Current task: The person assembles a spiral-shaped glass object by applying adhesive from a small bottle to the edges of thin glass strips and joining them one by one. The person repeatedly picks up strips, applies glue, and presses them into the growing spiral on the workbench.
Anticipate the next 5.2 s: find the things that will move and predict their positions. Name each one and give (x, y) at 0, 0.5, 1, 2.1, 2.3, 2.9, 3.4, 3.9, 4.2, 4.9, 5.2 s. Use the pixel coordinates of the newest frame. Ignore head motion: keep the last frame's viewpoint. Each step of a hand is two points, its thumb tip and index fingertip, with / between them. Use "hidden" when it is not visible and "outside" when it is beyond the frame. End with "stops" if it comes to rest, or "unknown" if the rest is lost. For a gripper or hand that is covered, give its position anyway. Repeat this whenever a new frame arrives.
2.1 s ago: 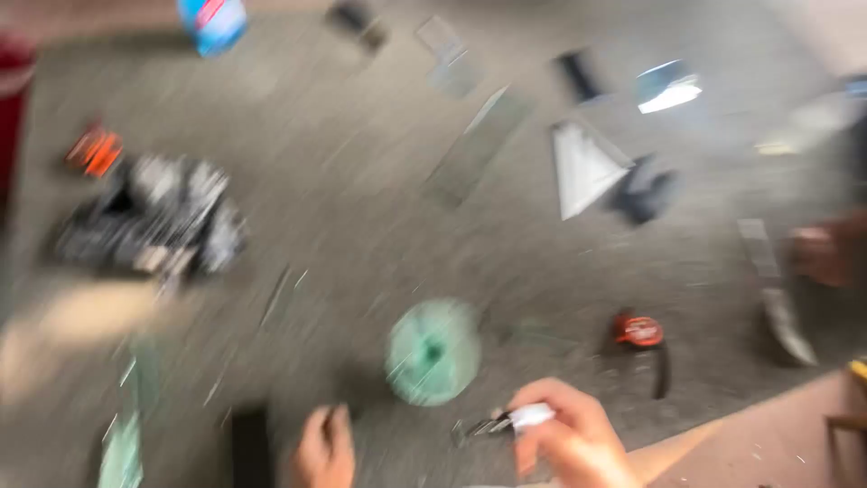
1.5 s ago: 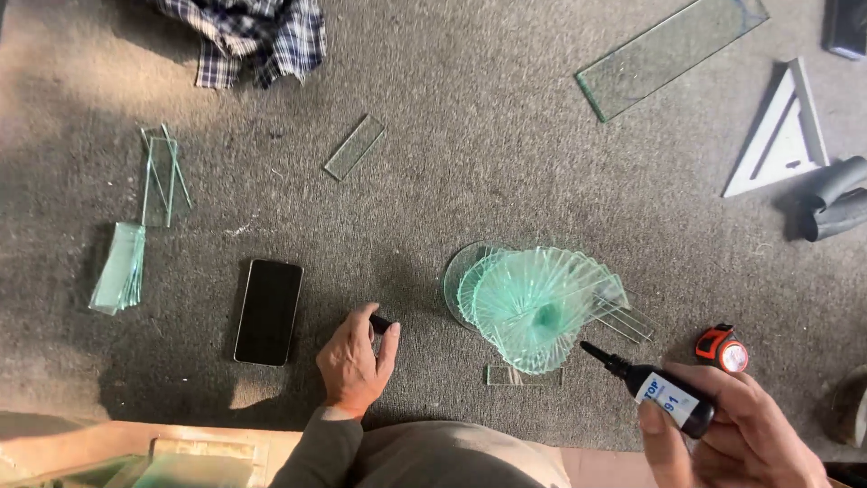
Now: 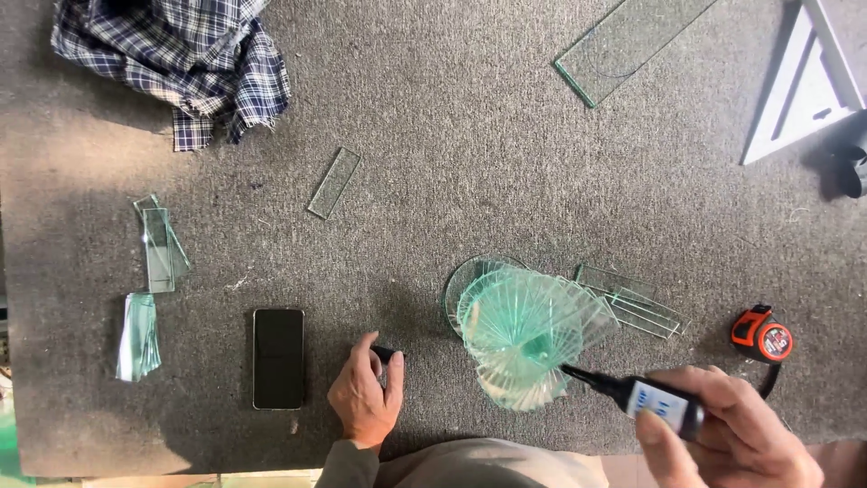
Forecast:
small black glue bottle with white label: (656, 403) (618, 416) (734, 456) (518, 438) (511, 445) (502, 461) (417, 392) stops
small black bottle cap: (383, 354) (381, 354) (391, 356) (464, 426) (483, 448) (471, 449) (381, 361) stops
thin clear glass strip: (535, 401) (535, 401) (535, 401) (535, 401) (535, 401) (535, 401) (548, 393) outside outside (565, 379) (564, 371)
left hand: (396, 357)/(376, 337) (395, 353)/(373, 334) (392, 357)/(387, 346) (469, 428)/(458, 430) (473, 455)/(488, 459) (484, 451)/(471, 457) (388, 377)/(364, 347) outside/(453, 456) outside/(479, 478) (483, 402)/(485, 379) (493, 409)/(478, 363)
right hand: (641, 409)/(648, 388) (602, 397)/(625, 386) (738, 473)/(738, 412) (522, 456)/(513, 430) (519, 459)/(507, 445) (516, 467)/(504, 461) (566, 406)/(574, 386) outside outside (616, 370)/(598, 394) (618, 361)/(604, 380)

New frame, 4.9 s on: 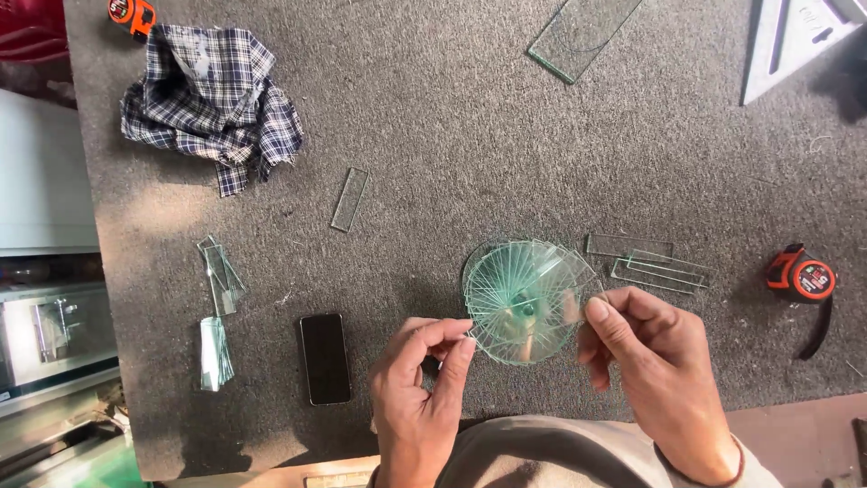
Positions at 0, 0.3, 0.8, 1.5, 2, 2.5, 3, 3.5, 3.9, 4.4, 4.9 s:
left hand: (468, 344)/(470, 326) (474, 347)/(462, 314) (476, 343)/(468, 315) (468, 341)/(461, 312) (454, 337)/(464, 309) (467, 339)/(472, 310) (470, 338)/(477, 314) (471, 339)/(479, 319) stops
right hand: (592, 306)/(582, 331) (593, 298)/(585, 318) (597, 291)/(591, 315) (588, 292)/(589, 317) (601, 283)/(600, 309) (593, 291)/(594, 312) (597, 288)/(595, 294) (598, 290)/(598, 285) stops

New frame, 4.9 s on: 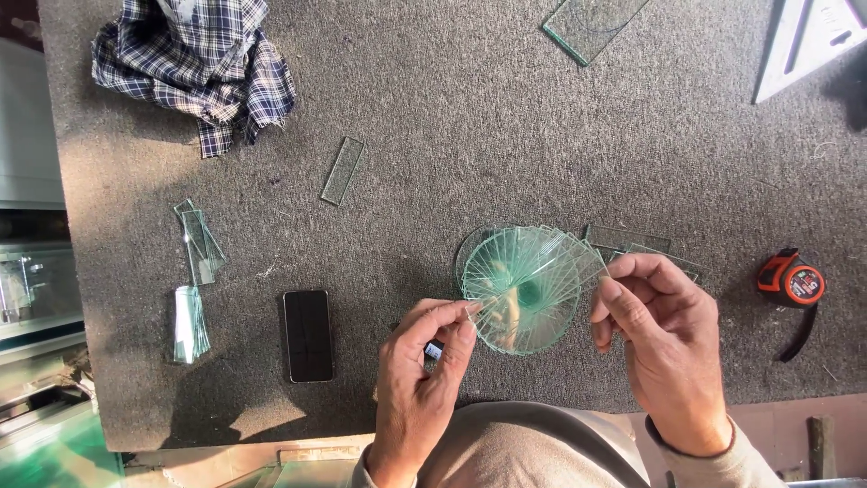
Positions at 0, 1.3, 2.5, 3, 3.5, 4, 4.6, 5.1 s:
right hand: (607, 283)/(606, 278) (605, 286)/(604, 283) (602, 282)/(602, 282) (602, 280)/(605, 276) (607, 274)/(605, 272) (591, 272)/(597, 274) stops

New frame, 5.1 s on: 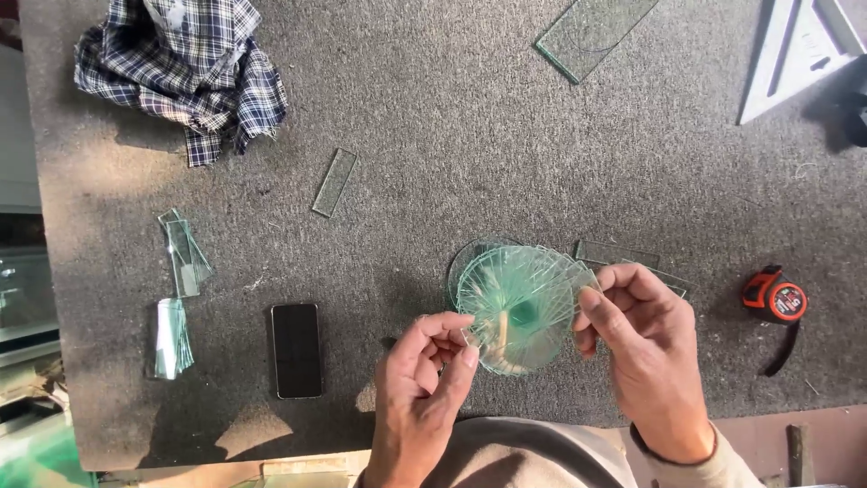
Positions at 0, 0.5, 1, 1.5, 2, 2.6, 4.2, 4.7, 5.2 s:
thin clear glass strip: (530, 310) (531, 311) (531, 311) (531, 311) (529, 311) (532, 312) (513, 312) (524, 303) (539, 292)
left hand: (472, 352)/(474, 324) (472, 352)/(468, 320) (472, 354)/(468, 322) (472, 352)/(469, 322) (470, 351)/(468, 323) (471, 353)/(469, 324) (438, 320)/(430, 305) unknown

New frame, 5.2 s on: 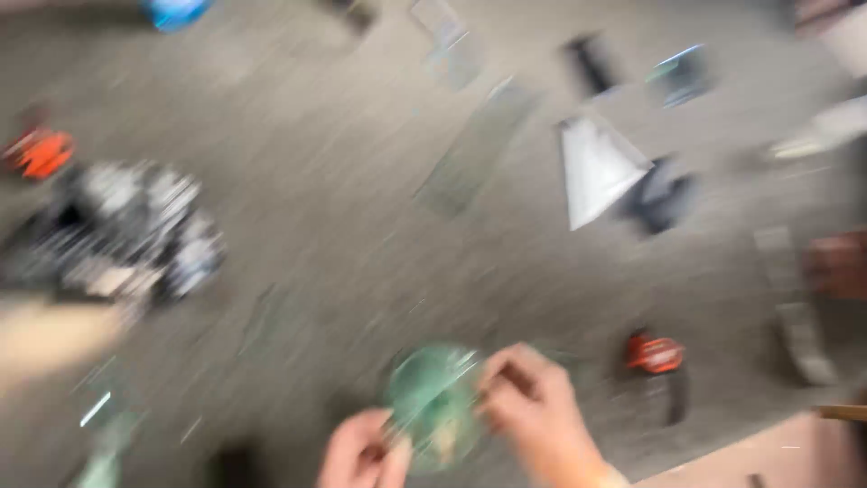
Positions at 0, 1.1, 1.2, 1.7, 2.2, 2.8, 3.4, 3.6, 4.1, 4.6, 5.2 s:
thin clear glass strip: (435, 400) (434, 414) (434, 416) (434, 423) (433, 425) (431, 419) (430, 413) (436, 416) (434, 417) (434, 416) (429, 421)
left hand: (406, 444)/(394, 418) (388, 467)/(379, 440) (390, 468)/(380, 441) (391, 469)/(381, 440) (387, 470)/(380, 438) (382, 472)/(378, 441) (371, 457)/(380, 438) (378, 458)/(387, 436) (394, 466)/(398, 437) (391, 468)/(397, 441) (367, 450)/(390, 433)

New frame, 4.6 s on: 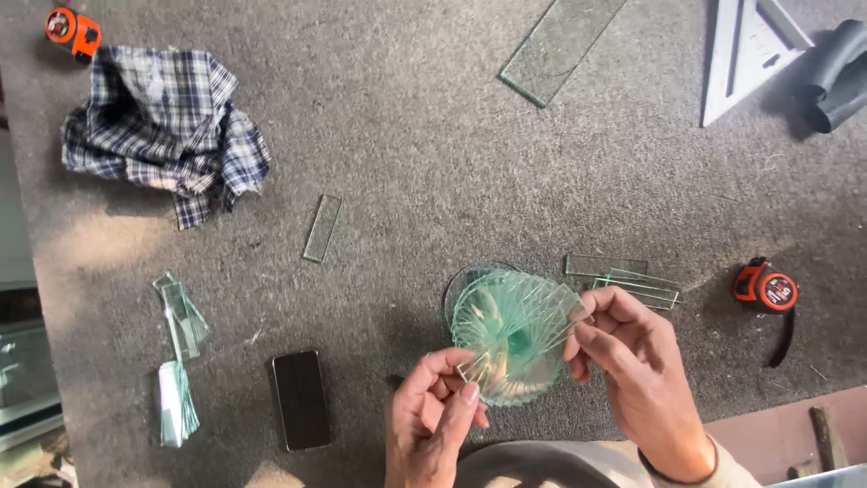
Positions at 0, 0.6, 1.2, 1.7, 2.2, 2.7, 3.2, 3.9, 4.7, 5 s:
left hand: (473, 390)/(476, 360) (446, 369)/(467, 350) (451, 383)/(483, 360) (481, 385)/(483, 364) stops

